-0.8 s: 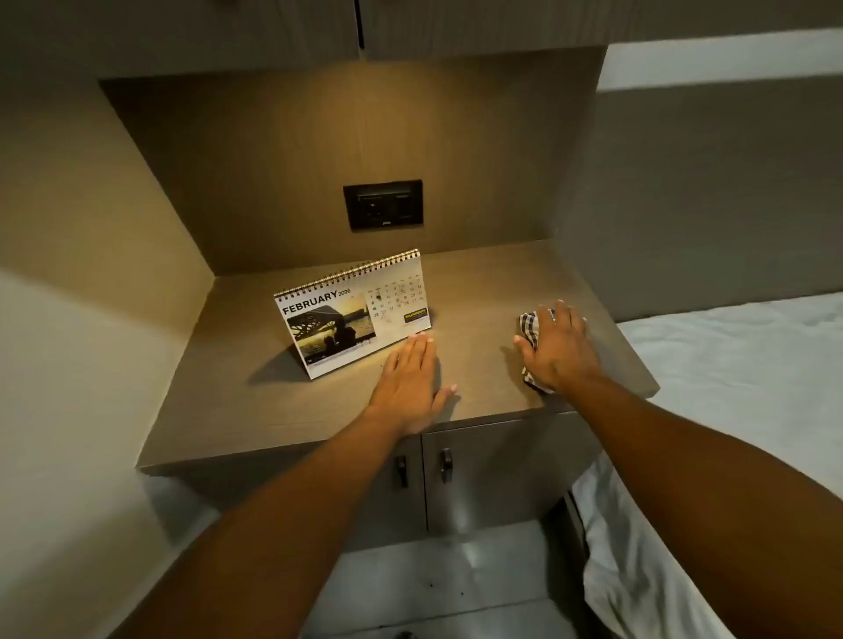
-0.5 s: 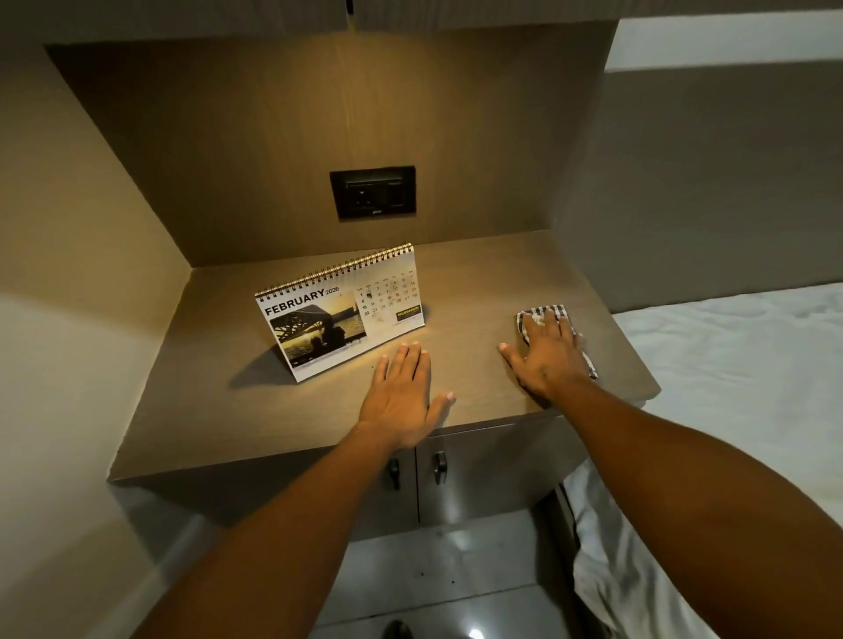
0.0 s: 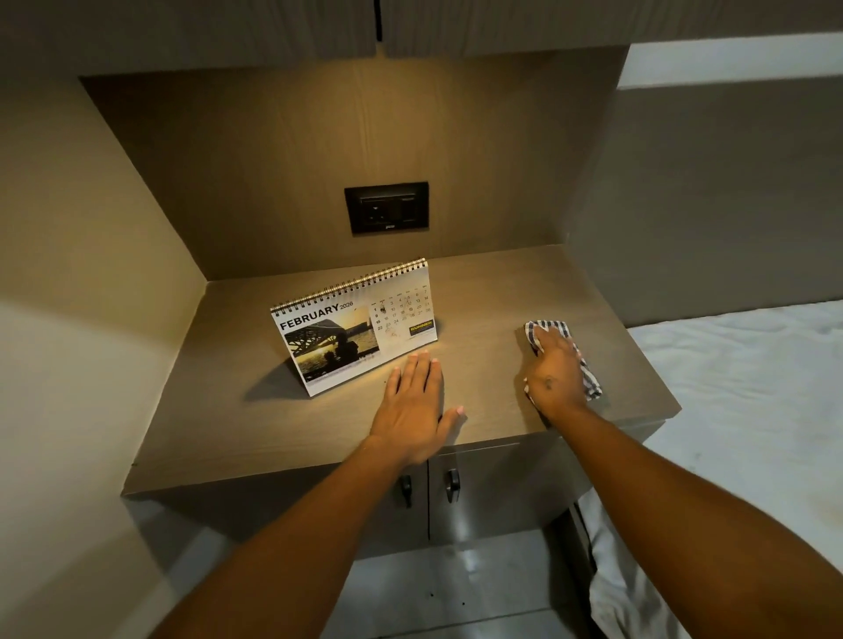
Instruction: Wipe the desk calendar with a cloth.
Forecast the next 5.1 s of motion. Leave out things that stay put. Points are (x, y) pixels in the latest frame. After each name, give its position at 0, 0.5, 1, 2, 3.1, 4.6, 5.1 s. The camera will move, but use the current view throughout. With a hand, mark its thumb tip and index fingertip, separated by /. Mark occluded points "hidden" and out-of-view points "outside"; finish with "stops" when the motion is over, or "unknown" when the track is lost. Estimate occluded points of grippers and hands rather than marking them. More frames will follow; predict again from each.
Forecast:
spiral-bound desk calendar: (360, 329) (360, 329) (342, 317) (345, 311) (349, 308) (353, 305) (352, 312)
checkered cloth: (564, 358) (431, 326) (368, 310) (335, 322) (373, 297) (337, 325) (367, 296)
left hand: (462, 403)/(436, 356) (393, 274)/(376, 208) (350, 293)/(358, 268) (348, 294)/(355, 268) stops
right hand: (541, 368)/(540, 327) (439, 332)/(453, 301) (384, 322)/(406, 291) (361, 313)/(384, 295) (388, 284)/(409, 269) (346, 328)/(363, 304) (395, 294)/(411, 275)

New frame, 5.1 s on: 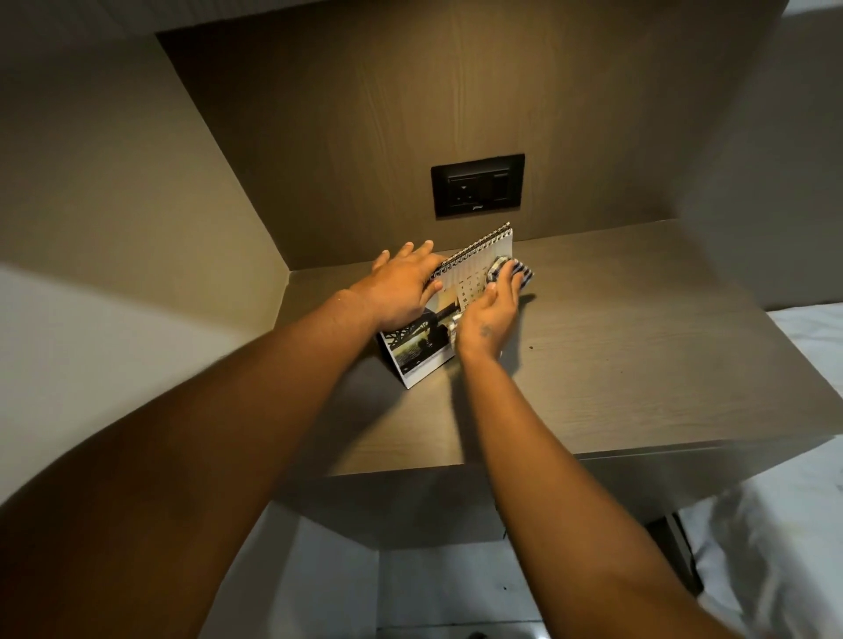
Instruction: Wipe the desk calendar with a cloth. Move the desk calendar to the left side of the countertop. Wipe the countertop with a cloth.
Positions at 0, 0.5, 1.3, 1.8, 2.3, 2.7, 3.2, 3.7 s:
spiral-bound desk calendar: (448, 304) (449, 304) (450, 305) (447, 306) (446, 302) (381, 289) (349, 287) (344, 288)
checkered cloth: (493, 292) (483, 286) (502, 292) (514, 344) (487, 366) (487, 366) (487, 366) (488, 354)
left hand: (440, 283)/(445, 251) (440, 282)/(445, 250) (440, 282)/(444, 251) (442, 280)/(437, 232) (391, 297)/(377, 301) (307, 241)/(295, 255) (279, 246)/(266, 256) (452, 352)/(425, 314)
right hand: (493, 284)/(510, 262) (488, 278)/(505, 254) (505, 290)/(515, 255) (477, 339)/(500, 307) (495, 216)/(487, 248) (438, 212)/(437, 248) (406, 218)/(408, 250) (476, 322)/(490, 304)

